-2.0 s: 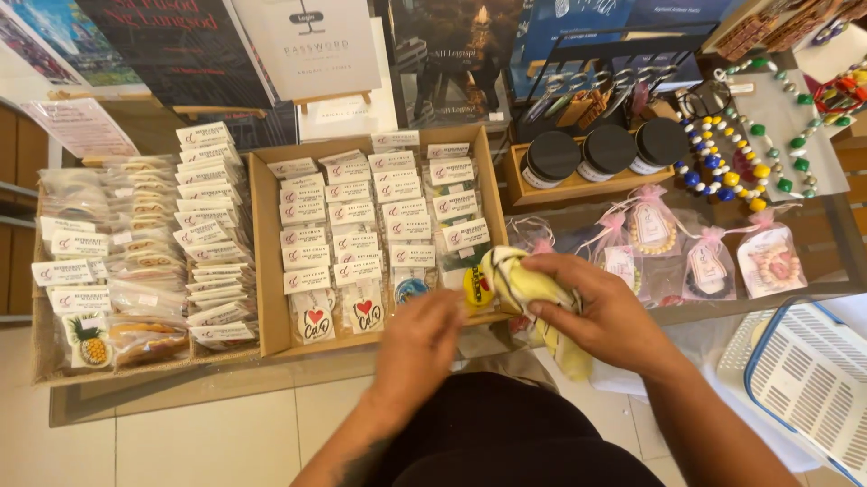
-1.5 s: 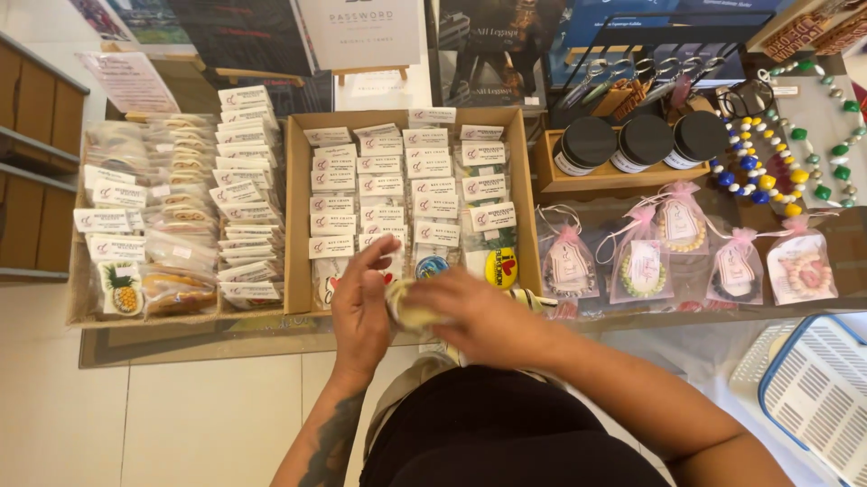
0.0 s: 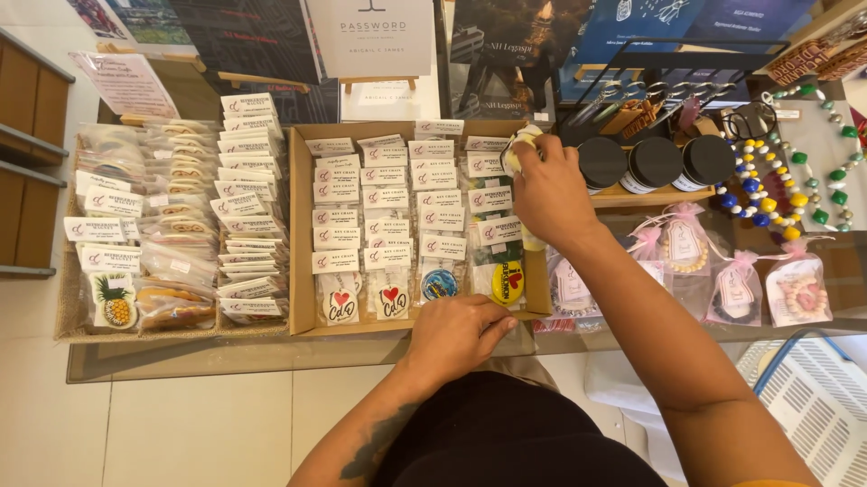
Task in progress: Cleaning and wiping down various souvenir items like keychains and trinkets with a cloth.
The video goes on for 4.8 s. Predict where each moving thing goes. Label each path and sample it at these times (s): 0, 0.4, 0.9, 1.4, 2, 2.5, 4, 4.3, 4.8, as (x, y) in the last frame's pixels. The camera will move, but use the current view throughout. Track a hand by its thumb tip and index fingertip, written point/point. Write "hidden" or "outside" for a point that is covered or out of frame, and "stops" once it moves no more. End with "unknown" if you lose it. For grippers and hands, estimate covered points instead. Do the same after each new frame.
yellow striped cloth: (522, 152) (541, 231) (514, 264) (768, 340) (793, 368) (742, 364) outside outside outside
pouch with pink bracelet on white card: (798, 291) (798, 291) (798, 291) (798, 291) (798, 291) (798, 291) (855, 302) outside outside
left hand: (513, 323)/(505, 323) (514, 320)/(504, 317) (486, 263)/(515, 255) (686, 383)/(705, 348) (688, 371)/(703, 334) (689, 364)/(703, 332) (850, 337)/outside (861, 334)/outside outside
right hand: (521, 179)/(515, 148) (533, 255)/(531, 221) (531, 308)/(523, 261) (760, 361)/(778, 325) (780, 401)/(789, 362) (730, 395)/(730, 357) outside outside outside

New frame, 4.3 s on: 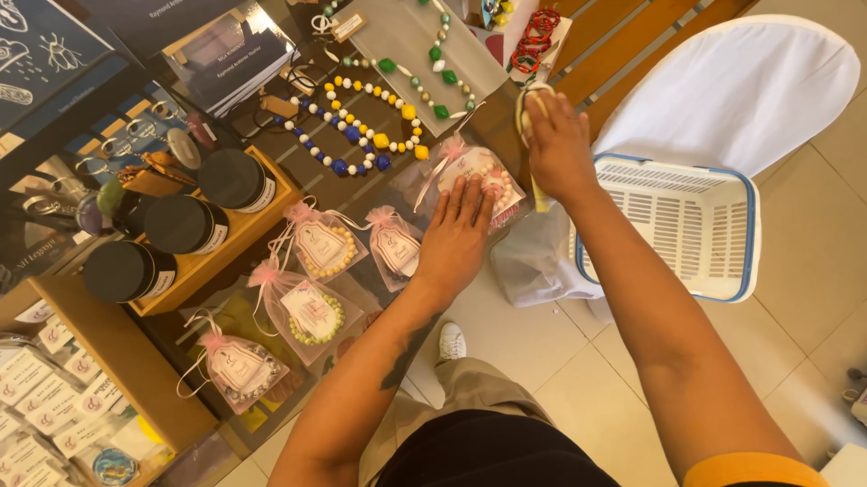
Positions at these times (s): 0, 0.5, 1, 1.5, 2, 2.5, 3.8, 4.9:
yellow striped cloth: (532, 115) (555, 179) (503, 245) (475, 270) (444, 287) (426, 290) (388, 318) (367, 318)
pouch with pink bracelet on white card: (480, 181) (486, 164) (499, 161) stops
pink pouch with dark bead bracelet: (394, 249) (394, 249) (394, 249) (420, 209) (429, 217) stops
pink pouch with peach bead bracelet: (322, 243) (322, 243) (322, 243) (322, 243) (320, 232) (344, 213) (327, 237) (327, 237)
pink pouch with green bead bracelet: (309, 310) (309, 310) (309, 310) (309, 310) (309, 310) (309, 310) (309, 310) (275, 300)
left hand: (476, 228)/(486, 188) (493, 211)/(498, 173) (459, 269)/(444, 230) (454, 252)/(444, 216) (368, 278)/(340, 234) (393, 258)/(367, 221) (303, 379)/(256, 356) (324, 352)/(307, 318)
right hand: (526, 138)/(523, 102) (550, 191)/(568, 159) (511, 271)/(506, 241) (477, 296)/(467, 266) (455, 316)/(441, 287) (437, 320)/(420, 292) (406, 349)/(373, 327) (393, 350)/(351, 334)

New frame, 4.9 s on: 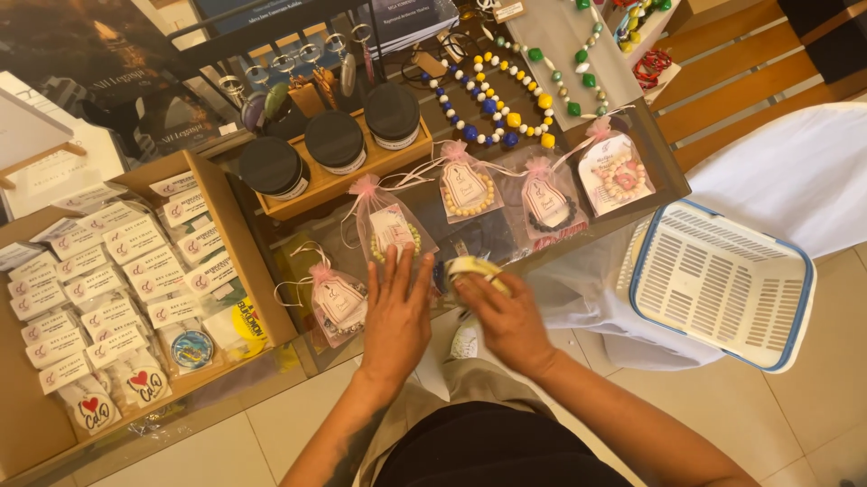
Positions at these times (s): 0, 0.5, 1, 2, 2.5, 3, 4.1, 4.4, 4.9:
yellow striped cloth: (473, 275) (437, 282) (421, 300) (346, 138) (446, 125) (471, 99) (404, 62) (478, 56) (470, 82)
maroon stone keychain: (370, 65) hidden hidden hidden hidden hidden (369, 99) (403, 129) (372, 145)
left hand: (425, 294)/(426, 255) (425, 319)/(424, 280) (378, 294)/(419, 253) (313, 217)/(308, 166) (353, 61)/(345, 50) (355, 29)/(347, 32) (332, 50)/(340, 54) (354, 67)/(362, 72) (347, 77)/(355, 82)
right hand: (486, 312)/(456, 285) (447, 318)/(423, 291) (423, 341)/(411, 304) (359, 170)/(334, 135) (432, 71)/(421, 41) (460, 56)/(444, 32) (427, 110)/(404, 57) (476, 43)/outside (467, 92)/(442, 39)

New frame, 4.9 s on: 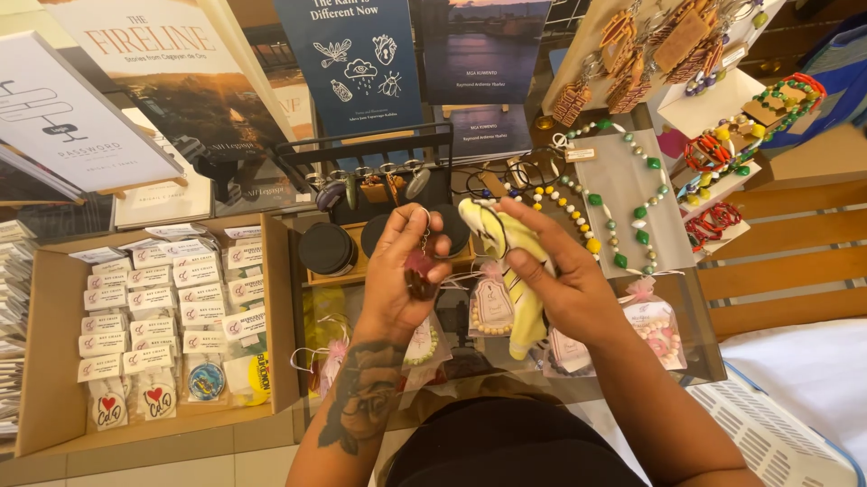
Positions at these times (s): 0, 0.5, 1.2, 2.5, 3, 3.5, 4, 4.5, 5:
yellow striped cloth: (512, 257) (450, 273) (472, 244) (518, 238) (529, 226) (520, 189) (519, 159) (486, 157) (474, 160)
maroon stone keychain: (420, 269) (424, 259) (443, 285) (456, 254) (475, 263) (489, 227) (481, 185) (443, 185) (438, 181)
left hand: (413, 216)/(419, 218) (419, 216)/(432, 218) (426, 232)/(439, 231) (442, 256)/(425, 213) (465, 255)/(461, 219) (492, 229)/(485, 196) (449, 204)/(444, 175) (433, 197)/(427, 176) (432, 193)/(424, 172)
right hand: (508, 265)/(497, 218) (473, 307)/(449, 273) (486, 278)/(468, 242) (499, 269)/(491, 249) (503, 257)/(503, 227) (493, 229)/(498, 207) (491, 180)/(495, 165) (467, 179)/(467, 166) (450, 174)/(453, 164)

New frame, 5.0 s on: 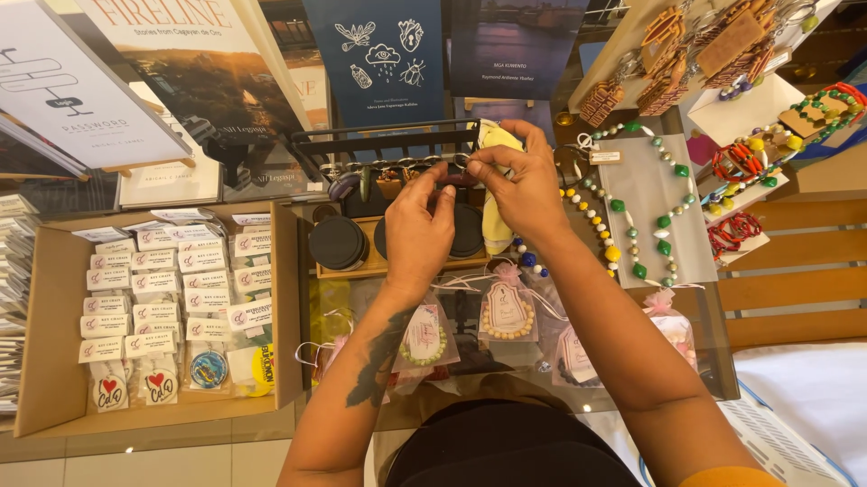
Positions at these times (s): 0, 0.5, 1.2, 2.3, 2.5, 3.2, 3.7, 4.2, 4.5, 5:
yellow striped cloth: (497, 156) (497, 156) (516, 177) (497, 218) (471, 235) (465, 244) (479, 227) (484, 228) (480, 239) (491, 231)
grey stone keychain: (435, 179) (435, 179) (431, 173) (450, 229) (442, 228) (434, 253) (445, 254) (453, 275) (450, 296) (465, 312)
left hand: (452, 188)/(444, 165) (426, 187)/(418, 164) (426, 164)/(424, 159) (380, 205)/(391, 203) (385, 215)/(398, 213) (421, 243)/(430, 243) (439, 258)/(448, 252) (450, 278)/(457, 264) (430, 284)/(423, 263) (456, 299)/(472, 275)
right hand: (471, 169)/(474, 158) (472, 171)/(473, 155) (495, 197)/(494, 178) (484, 255)/(472, 227) (481, 264)/(473, 232) (487, 263)/(465, 240) (454, 281)/(454, 256) (461, 274)/(462, 256) (472, 292)/(469, 280) (479, 279)/(480, 270)

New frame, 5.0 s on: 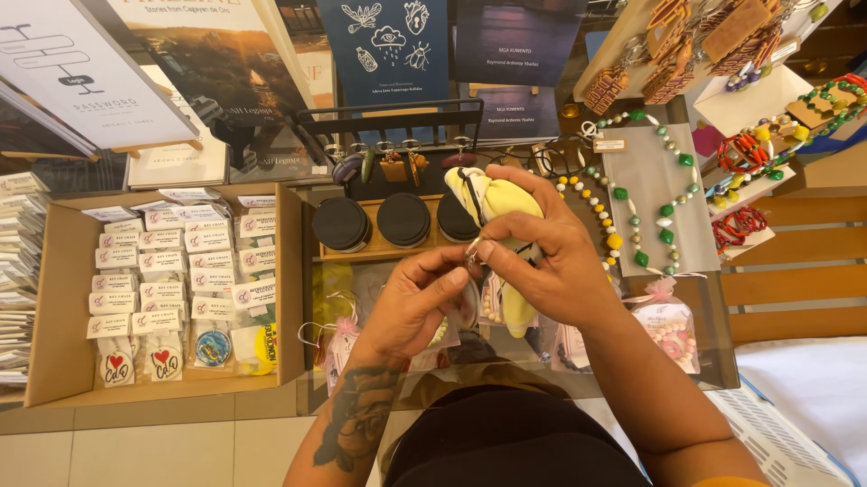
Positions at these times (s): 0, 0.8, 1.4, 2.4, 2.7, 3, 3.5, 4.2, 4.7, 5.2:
yellow striped cloth: (496, 206) (464, 253) (537, 194) (514, 142) (509, 134) (499, 123) (492, 121) (534, 136) (557, 139) (494, 204)
grey stone keychain: (467, 287) (436, 251) (473, 302) (474, 209) (474, 194) (457, 176) (447, 176) (441, 162) stops
left hand: (459, 275)/(475, 253) (433, 228)/(454, 222) (464, 263)/(483, 275) (476, 198)/(466, 179) (461, 171)/(460, 158) (456, 159)/(452, 147) (444, 154)/(441, 147) (432, 152)/(430, 150) (423, 153)/(424, 142) (399, 165)/(396, 151)
right hand: (483, 253)/(484, 244) (481, 272)/(476, 227) (541, 222)/(505, 203) (485, 196)/(488, 176) (478, 180)/(478, 156) (471, 168)/(472, 147) (460, 162)/(465, 142) (498, 158)/(502, 144) (518, 168)/(528, 154) (470, 224)/(471, 205)

